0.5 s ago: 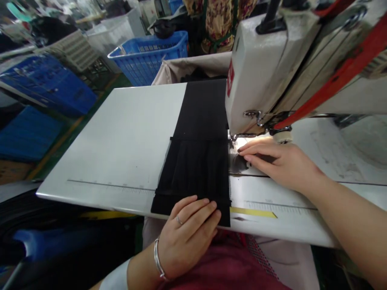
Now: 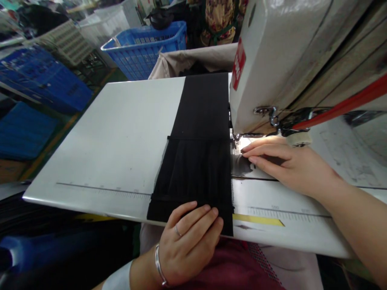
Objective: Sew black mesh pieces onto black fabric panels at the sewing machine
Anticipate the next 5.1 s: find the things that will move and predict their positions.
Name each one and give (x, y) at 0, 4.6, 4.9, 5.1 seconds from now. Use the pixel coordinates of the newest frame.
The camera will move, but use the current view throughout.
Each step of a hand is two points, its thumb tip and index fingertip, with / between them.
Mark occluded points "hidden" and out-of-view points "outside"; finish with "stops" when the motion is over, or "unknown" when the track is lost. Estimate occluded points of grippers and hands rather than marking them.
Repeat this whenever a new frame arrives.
left hand: (215, 230)/(225, 224) (119, 285)/(123, 269) unknown

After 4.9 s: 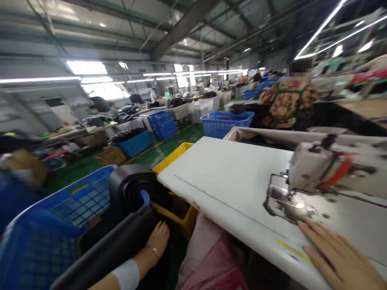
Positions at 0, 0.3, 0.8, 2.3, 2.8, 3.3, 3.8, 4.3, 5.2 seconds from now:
long black fabric panel with loop tab: hidden hidden hidden (222, 245) (353, 287) (269, 282) (252, 242) (260, 253) hidden
right hand: (307, 256)/(302, 227) (303, 248)/(297, 223) (292, 243)/(285, 223) outside/(383, 255) unknown

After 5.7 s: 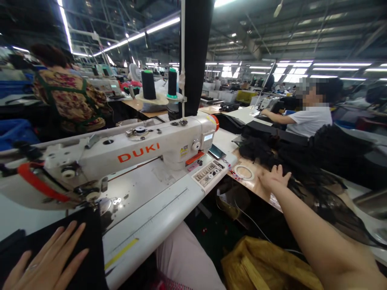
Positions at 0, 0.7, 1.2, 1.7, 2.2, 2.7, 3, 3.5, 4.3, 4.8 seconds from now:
black mesh piece with trim: hidden (200, 175) (132, 278) outside outside outside outside outside (73, 282) (74, 278)
right hand: (260, 173)/(264, 169) (223, 182)/(220, 171) (155, 255)/(150, 240) (135, 272)/(136, 242) (148, 239)/(141, 252) (130, 262)/(132, 269) (124, 265)/(130, 276) outside (108, 235)/(94, 229) (109, 233)/(95, 227)

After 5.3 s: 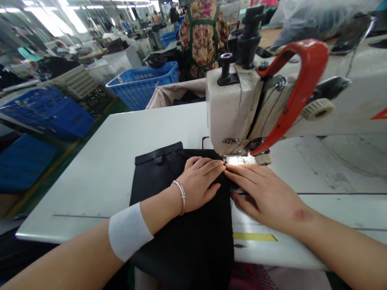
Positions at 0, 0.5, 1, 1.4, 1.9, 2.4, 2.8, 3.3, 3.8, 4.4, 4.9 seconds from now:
long black fabric panel with loop tab: (190, 250) (192, 253) (201, 287) (201, 289) outside (185, 276) (177, 279) (173, 285) (178, 274) (157, 259) (157, 256)
black mesh piece with trim: (207, 209) (207, 209) (202, 193) (202, 192) (200, 192) (202, 199) (196, 198) (196, 194) (196, 190) stops
left hand: (220, 184)/(229, 169) (219, 182)/(229, 168) (222, 238)/(230, 233) (215, 234)/(224, 230) (216, 234)/(224, 228) (176, 200)/(174, 177) (142, 195)/(132, 199) (156, 202)/(157, 198) (158, 205)/(151, 213) (217, 241)/(230, 230) (219, 240)/(232, 229)
right hand: (235, 194)/(225, 173) (235, 193)/(225, 173) (248, 245)/(230, 233) (251, 243)/(238, 231) (250, 250)/(232, 237) (249, 250)/(231, 237) (247, 247)/(231, 236) (246, 249)/(233, 236) (246, 249)/(232, 237) (252, 249)/(236, 238) (252, 254)/(232, 239)

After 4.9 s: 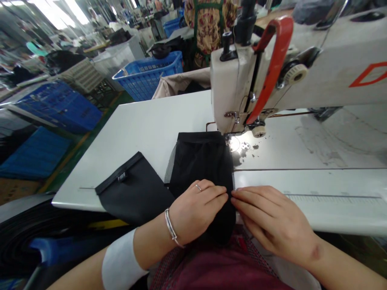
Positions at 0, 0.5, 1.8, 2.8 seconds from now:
long black fabric panel with loop tab: (169, 209) (193, 221) (186, 201) (192, 197)
black mesh piece with trim: (201, 165) (201, 161) (201, 137) (202, 134)
left hand: (220, 203)/(231, 195) (226, 174)/(231, 160) (221, 148)/(225, 137) (221, 161)/(228, 152)
right hand: (247, 214)/(231, 202) (250, 212)/(231, 202) (239, 175)/(228, 164) (235, 175)/(230, 160)

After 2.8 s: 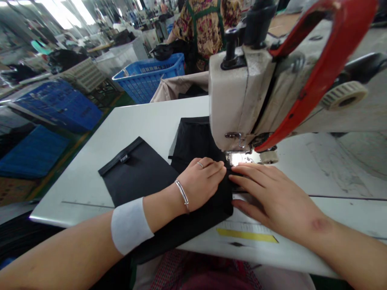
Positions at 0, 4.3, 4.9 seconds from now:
long black fabric panel with loop tab: (184, 226) (283, 169) (295, 201)
black mesh piece with trim: (200, 147) (195, 169) (194, 194)
left hand: (221, 180)/(228, 170) (214, 182)/(228, 173) (232, 249)/(233, 235)
right hand: (236, 200)/(231, 180) (272, 207)/(266, 194) (275, 257)/(259, 243)

